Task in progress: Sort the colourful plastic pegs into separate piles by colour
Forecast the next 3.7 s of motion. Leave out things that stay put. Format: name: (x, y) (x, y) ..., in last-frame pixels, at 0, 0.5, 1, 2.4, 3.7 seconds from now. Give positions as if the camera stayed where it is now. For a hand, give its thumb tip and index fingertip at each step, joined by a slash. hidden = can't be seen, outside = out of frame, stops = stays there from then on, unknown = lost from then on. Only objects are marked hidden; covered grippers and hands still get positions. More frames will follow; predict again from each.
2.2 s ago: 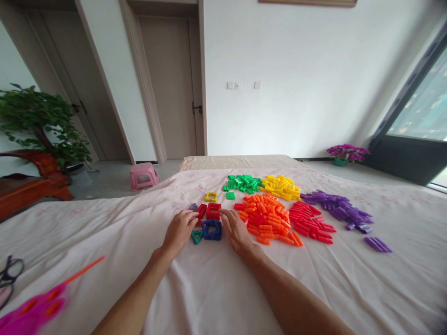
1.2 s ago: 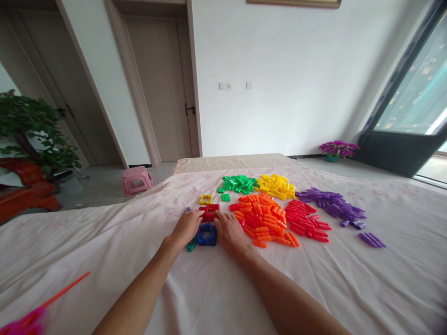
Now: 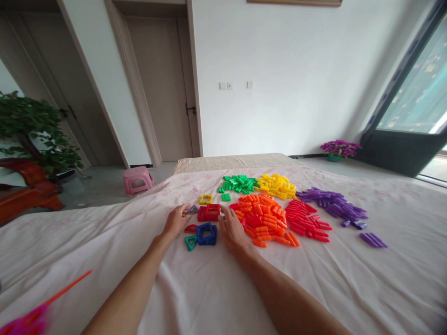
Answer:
pink paw-shaped plastic toy: (24, 324) (24, 324) (24, 324) (24, 324) (50, 310)
left hand: (188, 215)/(191, 206) (192, 231)/(193, 225) (190, 236)/(192, 233) (107, 279)/(110, 266) (55, 257)/(66, 252)
right hand: (221, 217)/(219, 207) (222, 218)/(216, 210) (223, 219)/(218, 211) (216, 222)/(212, 219) (220, 219)/(215, 220)

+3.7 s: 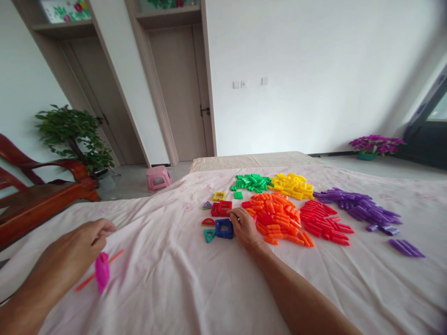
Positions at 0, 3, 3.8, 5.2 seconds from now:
pink paw-shaped plastic toy: (103, 272) (204, 193) stops
thin orange stick: (98, 272) (134, 244) (196, 220) (196, 220)
left hand: (103, 235)/(110, 232) (129, 244)/(132, 245) (186, 237)/(189, 226) (179, 238)/(184, 229)
right hand: (232, 214)/(227, 215) (233, 212)/(228, 213) (233, 212)/(228, 213) (246, 239)/(239, 238)

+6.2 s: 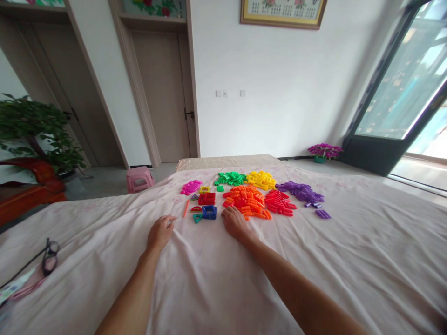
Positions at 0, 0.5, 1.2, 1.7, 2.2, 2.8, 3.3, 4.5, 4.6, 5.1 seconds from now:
pink paw-shaped plastic toy: (191, 187) (191, 187) (191, 187) (191, 187) (191, 187) (193, 184) (189, 188) (253, 187) (249, 186) (218, 189)
pile of orange pegs: (247, 202) (247, 202) (247, 202) (247, 202) (247, 202) (247, 202) (247, 202) (245, 201) (240, 202) (221, 214)
right hand: (227, 217)/(222, 217) (226, 217)/(222, 217) (226, 216)/(221, 211) (215, 218)/(215, 204) (217, 205)/(210, 199) (181, 194)/(182, 188) (184, 197)/(181, 196) (263, 194)/(259, 191) (258, 196)/(253, 192) (228, 195)/(225, 192)

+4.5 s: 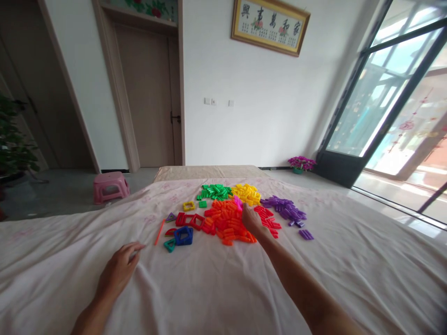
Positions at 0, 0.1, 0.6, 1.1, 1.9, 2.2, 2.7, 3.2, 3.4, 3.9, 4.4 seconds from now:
pink paw-shaped plastic toy: (237, 203) (233, 202) (199, 207) (205, 211) (219, 214) (232, 210) (283, 206) (279, 208) (275, 207) (271, 207) (271, 206)
pile of orange pegs: (228, 221) (222, 223) (199, 241) (200, 237) (200, 237) (207, 231) (211, 226) (212, 231) stops
left hand: (137, 253)/(143, 247) (137, 253)/(143, 247) (137, 253)/(143, 247) (163, 256)/(172, 250) (202, 271)/(200, 252) (191, 260)/(197, 249) (239, 212)/(235, 209) (201, 213)/(196, 209) (216, 224)/(211, 218) (193, 215)/(193, 213) (186, 216)/(184, 212)
right hand: (247, 213)/(244, 210) (242, 215)/(238, 211) (209, 215)/(206, 212) (216, 221)/(214, 217) (226, 223)/(226, 223) (237, 218)/(237, 219) (283, 214)/(284, 214) (279, 216)/(280, 215) (276, 216)/(277, 215) (272, 215)/(273, 215) (273, 215)/(273, 215)

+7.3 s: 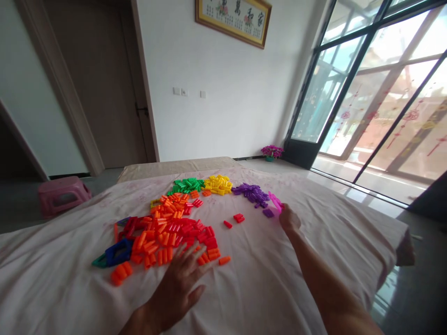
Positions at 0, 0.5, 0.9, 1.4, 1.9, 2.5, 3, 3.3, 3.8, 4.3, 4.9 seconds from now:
pink paw-shaped plastic toy: (275, 202) (212, 218) (272, 186) (246, 185) (204, 201) (196, 196) (261, 182) (235, 185) (231, 179) (223, 177) (195, 195)
pile of orange pegs: (159, 230) (159, 230) (159, 230) (159, 230) (159, 230) (132, 242) (127, 242) stops
pile of red pegs: (192, 234) (192, 231) (190, 229) (190, 229) (184, 231) (160, 241) (157, 244) stops
pile of purple pegs: (252, 195) (252, 195) (252, 195) (241, 191) (204, 216) (185, 230) stops
pile of yellow pegs: (218, 184) (218, 184) (218, 184) (218, 184) (218, 184) (218, 184) (218, 184) (218, 184) (218, 184) (210, 188) (196, 208)
left hand: (198, 282)/(212, 264) (213, 252)/(216, 239) (199, 251)/(207, 237) (202, 250)/(208, 238) (215, 267)/(219, 253) (168, 248)/(171, 242) stops
right hand: (283, 209)/(281, 205) (225, 226)/(219, 221) (280, 194)/(278, 189) (251, 188)/(249, 187) (214, 206)/(210, 202) (208, 199)/(205, 195) (265, 189)/(264, 186) (243, 188)/(240, 186) (239, 184)/(237, 181) (228, 180)/(226, 178) (208, 200)/(202, 197)

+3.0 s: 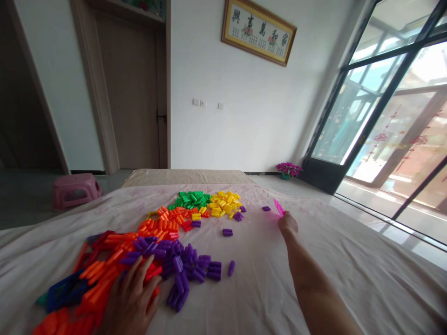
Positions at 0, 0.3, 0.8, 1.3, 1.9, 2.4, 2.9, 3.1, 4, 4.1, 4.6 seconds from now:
pink paw-shaped plastic toy: (279, 207) (247, 207) (243, 199) (233, 194) (198, 214) (211, 210) (207, 220) (205, 225) (208, 191) (205, 194) (210, 189)
pile of yellow pegs: (225, 204) (225, 204) (225, 204) (217, 206) (197, 230) (185, 249) stops
pile of green pegs: (191, 200) (191, 200) (191, 200) (191, 200) (191, 200) (191, 200) (191, 200) (191, 200) (191, 200) (187, 202) (178, 204)
left hand: (155, 287)/(160, 278) (155, 288)/(161, 278) (155, 287)/(161, 277) (157, 285)/(161, 276) (154, 286)/(161, 277) (134, 288)/(144, 276) (165, 319)/(175, 287) (163, 317)/(173, 286) (164, 296)/(172, 280) stops
right hand: (284, 218)/(283, 212) (257, 212)/(253, 209) (252, 207)/(250, 203) (239, 199)/(237, 197) (213, 222)/(207, 217) (222, 219)/(221, 214) unknown

